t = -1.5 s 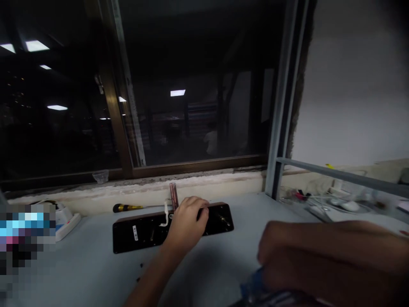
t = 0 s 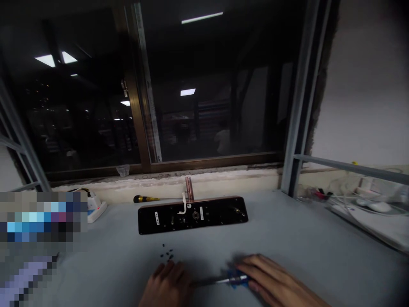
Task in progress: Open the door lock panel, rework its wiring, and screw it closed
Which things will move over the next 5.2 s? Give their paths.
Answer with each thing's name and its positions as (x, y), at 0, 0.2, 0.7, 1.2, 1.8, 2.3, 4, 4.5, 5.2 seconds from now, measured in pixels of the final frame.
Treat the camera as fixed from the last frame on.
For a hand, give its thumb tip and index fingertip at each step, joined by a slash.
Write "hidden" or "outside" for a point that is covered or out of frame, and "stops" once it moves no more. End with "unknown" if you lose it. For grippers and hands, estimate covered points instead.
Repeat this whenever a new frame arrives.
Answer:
blue-handled screwdriver: hidden (235, 261) (271, 262) (272, 263) (272, 263) (272, 263) (272, 263) (253, 222) (218, 144)
left hand: (187, 280)/(187, 288) (193, 264)/(195, 267) (232, 262)/(232, 261) (141, 205)/(139, 197) (143, 205)/(148, 205) (142, 203)/(147, 207) (175, 203)/(176, 207) (187, 203)/(191, 203) (185, 202)/(195, 204)

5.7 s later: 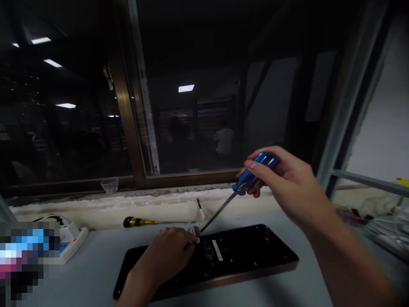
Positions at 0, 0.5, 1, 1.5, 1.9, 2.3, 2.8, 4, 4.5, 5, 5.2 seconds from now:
blue-handled screwdriver: (238, 189) (250, 191) (254, 193) (288, 187) (282, 189) (274, 191) (273, 194) (272, 192) (280, 194) (287, 195) (288, 195)
left hand: (192, 244)/(200, 243) (194, 245)/(199, 238) (190, 251)/(198, 233) (174, 256)/(181, 259) (186, 250)/(188, 258) (178, 259)/(182, 258) (175, 262)/(180, 259) (175, 255)/(179, 258) (174, 262)/(179, 255) (178, 260)/(180, 259) (177, 264)/(181, 259)
right hand: (244, 162)/(248, 162) (251, 165)/(255, 164) (256, 164)/(260, 162) (298, 145)/(300, 145) (291, 148)/(295, 147) (281, 151)/(282, 151) (284, 149)/(287, 149) (283, 150)/(286, 152) unknown

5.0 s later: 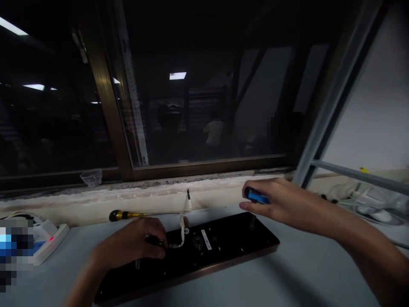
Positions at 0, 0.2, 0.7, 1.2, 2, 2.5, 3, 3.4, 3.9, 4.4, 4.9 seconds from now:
blue-handled screwdriver: (281, 185) (281, 185) (319, 166) (274, 175) (269, 176) (273, 174) (265, 174) (249, 173) (232, 171) (246, 169) (254, 169)
left hand: (166, 254)/(168, 253) (164, 259)/(169, 253) (163, 257)/(172, 231) (163, 259)/(172, 231) (164, 258)/(174, 233) (165, 261)/(174, 235) (164, 262)/(175, 234) (162, 264)/(173, 238) (162, 263)/(173, 237) (162, 262)/(173, 235) (211, 218)/(216, 209)

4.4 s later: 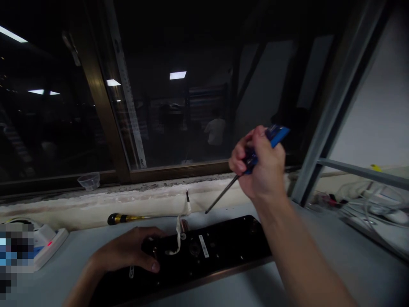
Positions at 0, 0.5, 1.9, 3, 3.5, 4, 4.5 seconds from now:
blue-handled screwdriver: (242, 172) (250, 172) (239, 174) (222, 171) (219, 173) (225, 170) (224, 172)
left hand: (156, 271)/(169, 240) (207, 223)/(214, 213) (221, 224)/(226, 226) (220, 218)/(223, 223) (220, 220)/(223, 223) (222, 214)/(228, 216) (225, 214)/(230, 213)
right hand: (254, 128)/(249, 140) (252, 127)/(249, 141) (230, 137)/(228, 144) (205, 164)/(211, 174) (203, 167)/(209, 175) (217, 171)/(211, 168) (218, 187)/(210, 171)

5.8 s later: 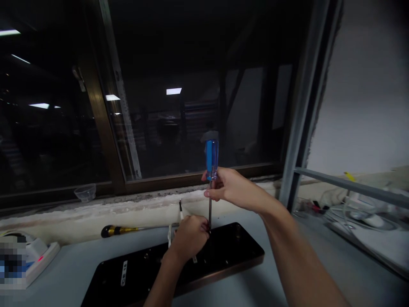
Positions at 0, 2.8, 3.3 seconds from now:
blue-handled screwdriver: (212, 179) hidden outside
left hand: (203, 233)/(213, 233) outside (150, 263)/(154, 266)

